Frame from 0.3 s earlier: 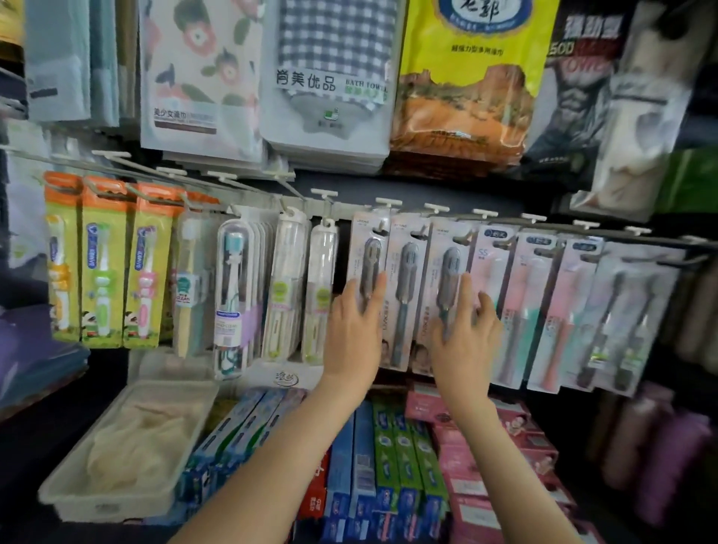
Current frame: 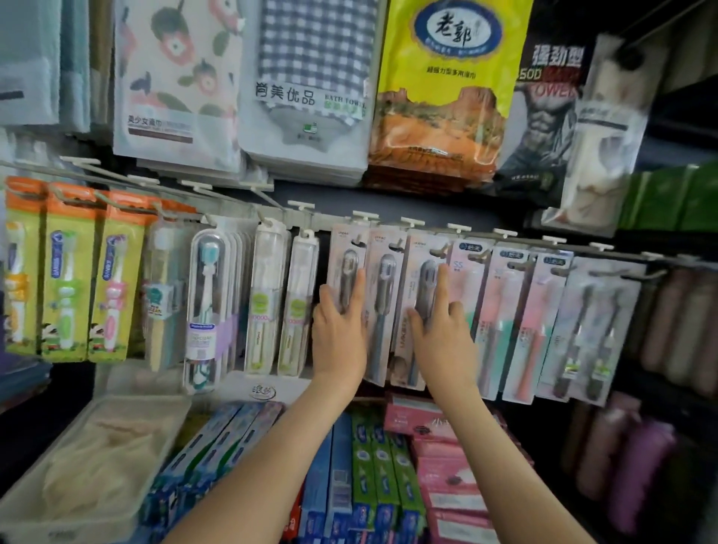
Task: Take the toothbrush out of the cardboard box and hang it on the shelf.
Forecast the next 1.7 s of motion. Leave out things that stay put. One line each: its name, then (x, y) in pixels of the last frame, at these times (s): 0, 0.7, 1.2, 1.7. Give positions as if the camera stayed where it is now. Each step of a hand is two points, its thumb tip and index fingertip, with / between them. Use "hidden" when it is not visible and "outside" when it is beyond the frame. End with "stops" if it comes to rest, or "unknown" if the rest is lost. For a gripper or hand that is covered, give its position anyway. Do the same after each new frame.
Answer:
twin toothbrush pack: (591, 331) (591, 331) (593, 332) (577, 325)
left hand: (357, 322)/(353, 269) (373, 322)/(371, 270) (525, 348)/(510, 297) (555, 342)/(554, 289)
right hand: (412, 306)/(450, 264) (437, 313)/(467, 271) (573, 343)/(629, 308) (562, 323)/(608, 297)

